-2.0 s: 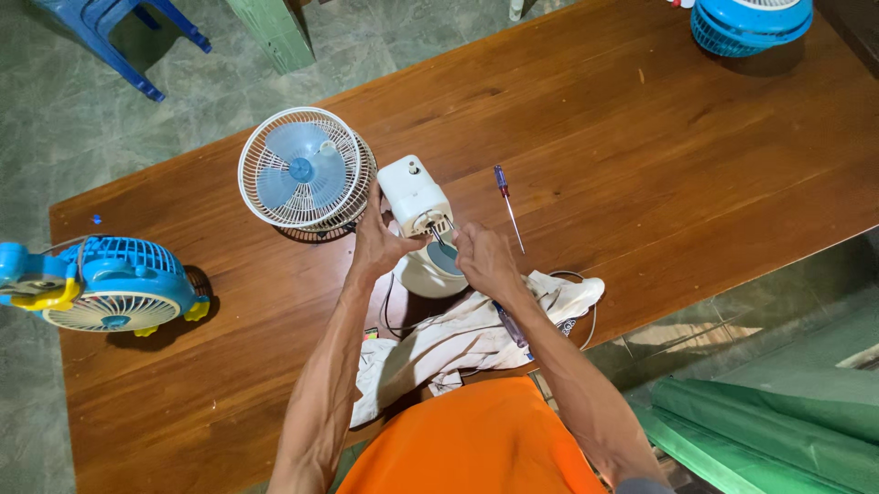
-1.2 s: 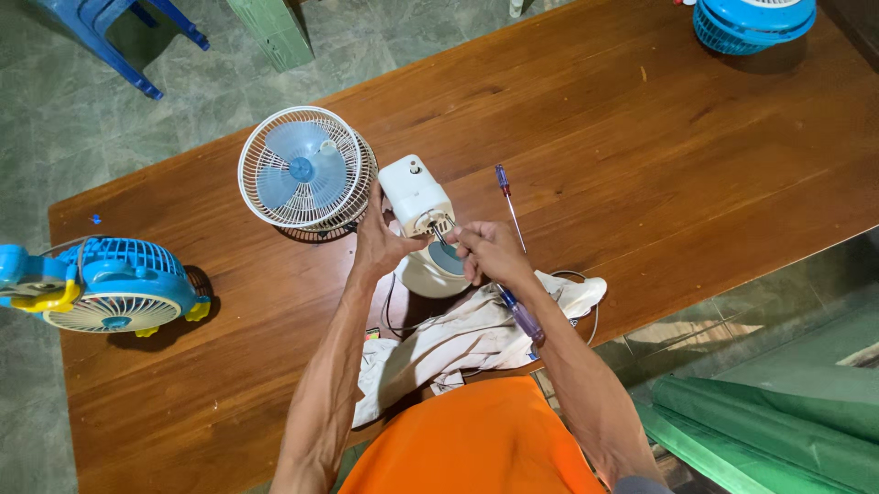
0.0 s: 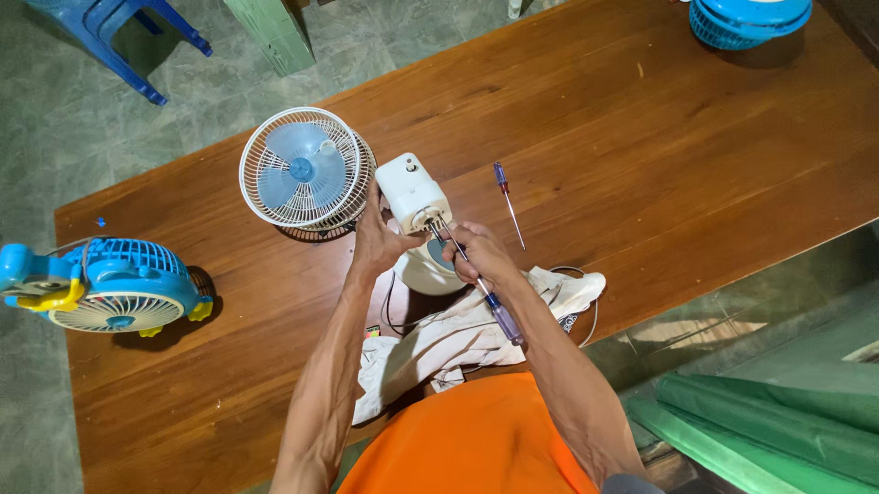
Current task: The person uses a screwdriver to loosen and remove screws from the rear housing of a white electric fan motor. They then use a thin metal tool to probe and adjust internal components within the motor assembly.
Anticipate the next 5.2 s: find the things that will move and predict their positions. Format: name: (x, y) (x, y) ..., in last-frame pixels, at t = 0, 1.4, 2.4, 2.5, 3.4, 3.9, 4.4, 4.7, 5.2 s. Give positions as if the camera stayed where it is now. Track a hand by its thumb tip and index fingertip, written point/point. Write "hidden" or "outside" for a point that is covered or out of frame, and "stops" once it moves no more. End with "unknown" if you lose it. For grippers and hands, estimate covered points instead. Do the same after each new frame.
right hand: (454, 228)/(445, 237) (442, 216)/(431, 223) (441, 224)/(436, 231) (439, 224)/(433, 232) (445, 224)/(439, 227) (449, 227)/(443, 237) stops

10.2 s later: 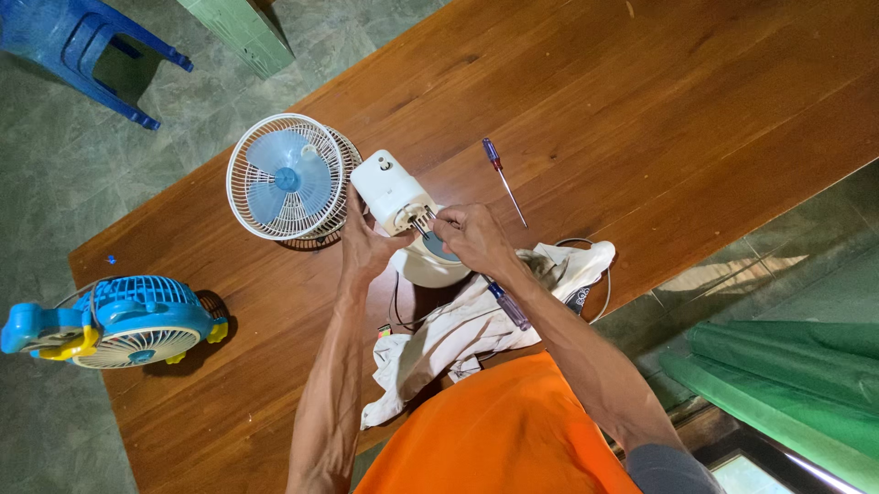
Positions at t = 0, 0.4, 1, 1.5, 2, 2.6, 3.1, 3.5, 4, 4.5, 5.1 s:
white fan body with motor housing: (398, 204) (398, 204) (399, 205) (400, 205) (403, 205) (408, 206) stops
large purple-handled screwdriver: (485, 277) (485, 267) (487, 278) (492, 278) (490, 277) (488, 310) (491, 318) (477, 298) (479, 305) (482, 296) (478, 305)
left hand: (418, 234)/(363, 173) (419, 234)/(364, 174) (420, 236)/(370, 177) (422, 234)/(368, 174) (423, 234)/(363, 173) (427, 236)/(361, 179) (431, 242)/(368, 179) stops
right hand: (433, 223)/(431, 225) (438, 215)/(428, 231) (437, 225)/(436, 234) (437, 225)/(438, 237) (437, 223)/(435, 233) (439, 260)/(434, 250) (433, 251)/(434, 249) (438, 245)/(432, 258) (431, 253)/(435, 264) (442, 245)/(432, 261) (432, 250)/(435, 264)

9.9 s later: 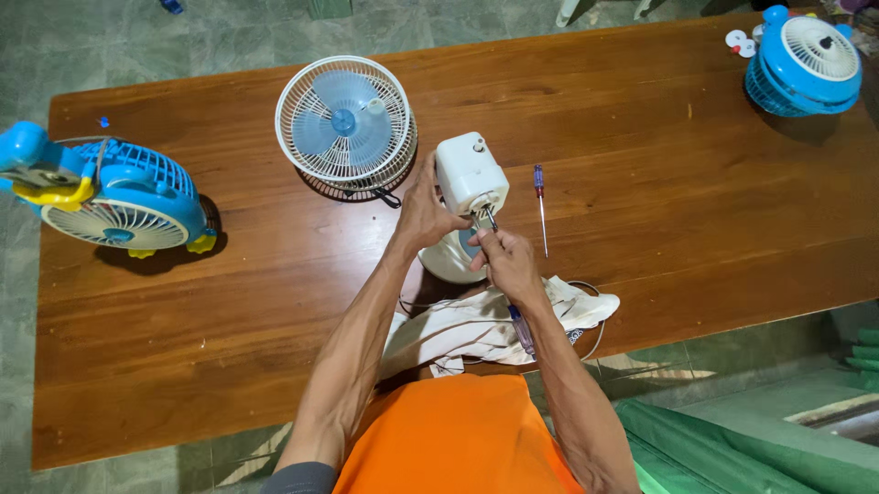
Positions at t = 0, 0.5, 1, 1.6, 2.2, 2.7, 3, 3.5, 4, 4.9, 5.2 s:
white fan body with motor housing: (471, 187) (470, 187) (470, 189) (471, 189) (471, 192) (457, 174) (456, 168) (457, 162) (457, 157) stops
large purple-handled screwdriver: (508, 299) (510, 303) (492, 295) (500, 299) (499, 294) (514, 281) (508, 258) (506, 239) (501, 232) (503, 221) (501, 220)
left hand: (473, 225)/(437, 148) (473, 225)/(439, 148) (478, 226)/(435, 147) (475, 227)/(434, 150) (479, 231)/(441, 155) (468, 192)/(431, 126) (463, 179)/(433, 122) (459, 169)/(426, 115) (462, 166)/(421, 109) (462, 166)/(430, 117) (461, 167)/(425, 111)
right hand: (482, 231)/(470, 245) (476, 230)/(475, 241) (478, 230)/(470, 248) (473, 232)/(469, 247) (481, 232)/(470, 247) (497, 224)/(476, 225) (479, 199)/(470, 195) (472, 176)/(467, 169) (465, 166)/(462, 161) (471, 168)/(463, 179) (466, 167)/(460, 167)

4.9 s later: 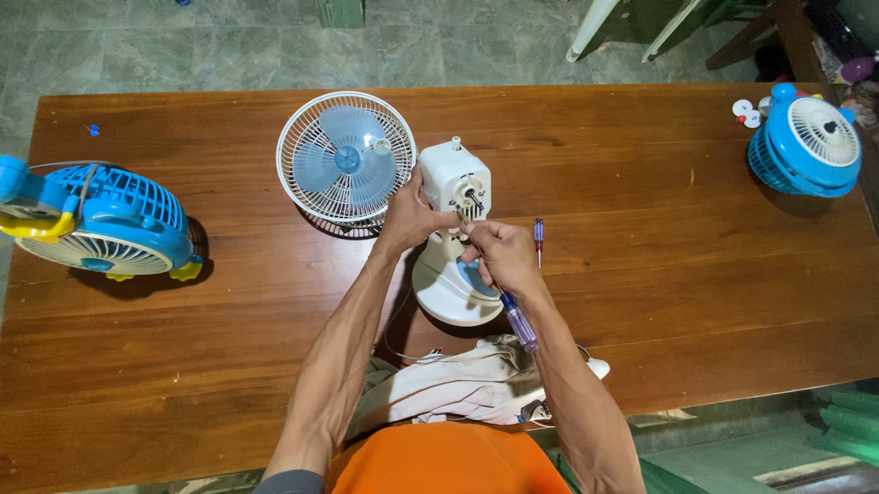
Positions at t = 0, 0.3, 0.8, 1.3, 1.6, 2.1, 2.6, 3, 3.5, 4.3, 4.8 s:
large purple-handled screwdriver: (499, 285) (497, 286) (498, 270) (498, 285) (497, 284) (502, 260) (496, 278) (495, 277) (499, 270) (497, 272) (497, 257)
right hand: (471, 228)/(461, 236) (466, 228)/(460, 224) (471, 217)/(453, 227) (466, 226)/(458, 227) (462, 224)/(457, 223) (469, 213)/(450, 222) (461, 224)/(456, 227) (460, 222)/(454, 235) (469, 223)/(455, 233) stops

